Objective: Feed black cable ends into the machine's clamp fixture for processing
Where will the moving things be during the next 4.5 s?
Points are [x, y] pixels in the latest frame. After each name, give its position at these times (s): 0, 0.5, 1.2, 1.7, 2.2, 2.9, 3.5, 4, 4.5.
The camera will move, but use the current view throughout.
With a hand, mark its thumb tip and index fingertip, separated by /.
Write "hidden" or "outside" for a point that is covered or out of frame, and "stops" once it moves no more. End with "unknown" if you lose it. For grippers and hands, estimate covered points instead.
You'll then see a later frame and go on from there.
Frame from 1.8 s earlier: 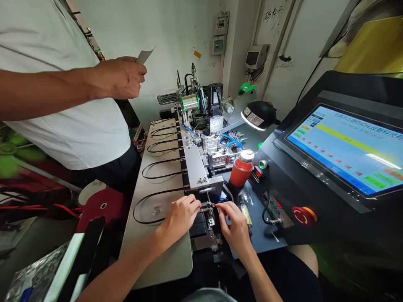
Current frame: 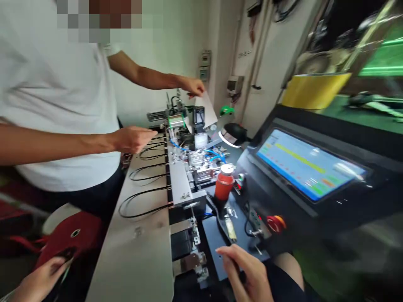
black cable: hidden [28, 242] [120, 268] [109, 272] [104, 281] [96, 276] [99, 262] [102, 248] [99, 245]
right hand: [226, 262]/[219, 254] [221, 256]/[213, 253] [205, 232]/[202, 241] [203, 236]/[203, 248] [205, 228]/[203, 236] [209, 226]/[208, 235] [199, 216]/[203, 227] [198, 215]/[200, 226] [203, 221]/[196, 222]

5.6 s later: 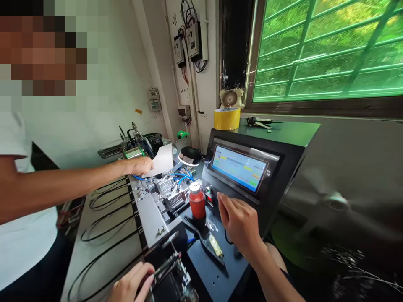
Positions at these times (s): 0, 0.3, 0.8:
black cable: [98, 291] outside outside
right hand: [219, 200]/[213, 199] [189, 237]/[191, 244] [181, 248]/[186, 257]

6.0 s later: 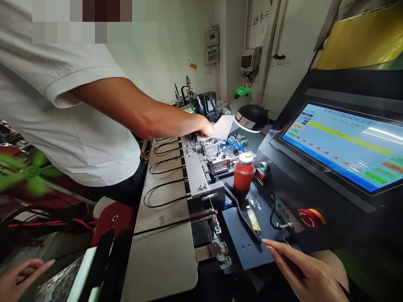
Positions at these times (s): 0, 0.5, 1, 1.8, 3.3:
right hand: [272, 254]/[263, 244] [271, 256]/[261, 246] [251, 251]/[243, 247] [225, 228]/[225, 237] [222, 210]/[223, 220]

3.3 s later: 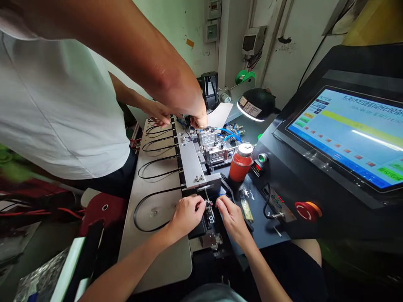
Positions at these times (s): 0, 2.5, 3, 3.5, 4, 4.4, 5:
black cable: [134, 216] [135, 193] stops
black cable: hidden hidden outside [83, 268] [124, 226] [122, 239] [122, 249]
left hand: [202, 202]/[204, 210] [90, 240]/[91, 241] [91, 236]/[91, 239] [97, 201]/[103, 197] [213, 220]/[216, 226] [216, 222]/[214, 231] [214, 218]/[215, 222]

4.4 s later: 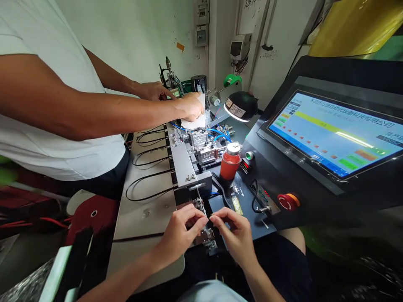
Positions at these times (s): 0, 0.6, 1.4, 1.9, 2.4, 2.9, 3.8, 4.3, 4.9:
black cable: [113, 241] [113, 250] [113, 246] [113, 242] [113, 239] [113, 236] hidden hidden [116, 226]
left hand: [207, 218]/[206, 226] [205, 214]/[206, 218] [195, 202]/[197, 210] [195, 201]/[198, 207] [196, 202]/[198, 202] [190, 205]/[195, 204] unknown
right hand: [213, 216]/[212, 223] [211, 212]/[211, 220] [211, 208]/[209, 216] [213, 204]/[212, 212] [203, 197]/[206, 207] [210, 199]/[205, 203] [260, 222]/[251, 212] [246, 222]/[237, 212] [223, 218]/[216, 215]

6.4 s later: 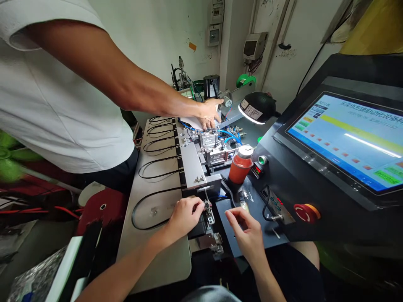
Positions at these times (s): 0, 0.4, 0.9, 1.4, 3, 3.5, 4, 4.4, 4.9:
black cable: [132, 216] [133, 215] [133, 215] [133, 215] [125, 218] [156, 200] [156, 200] hidden hidden
black cable: hidden hidden hidden hidden hidden [81, 284] [71, 251] [127, 256] [108, 260]
left hand: [202, 203]/[204, 212] [202, 203]/[205, 210] [202, 202]/[204, 210] [202, 202]/[204, 210] [197, 214]/[198, 214] [101, 211]/[99, 214] [90, 185]/[96, 184] [214, 214]/[215, 219] [214, 216]/[213, 224]
right hand: [227, 212]/[226, 220] [221, 206]/[220, 215] [217, 210]/[208, 207] [212, 198]/[216, 209] [236, 222]/[230, 219] unknown

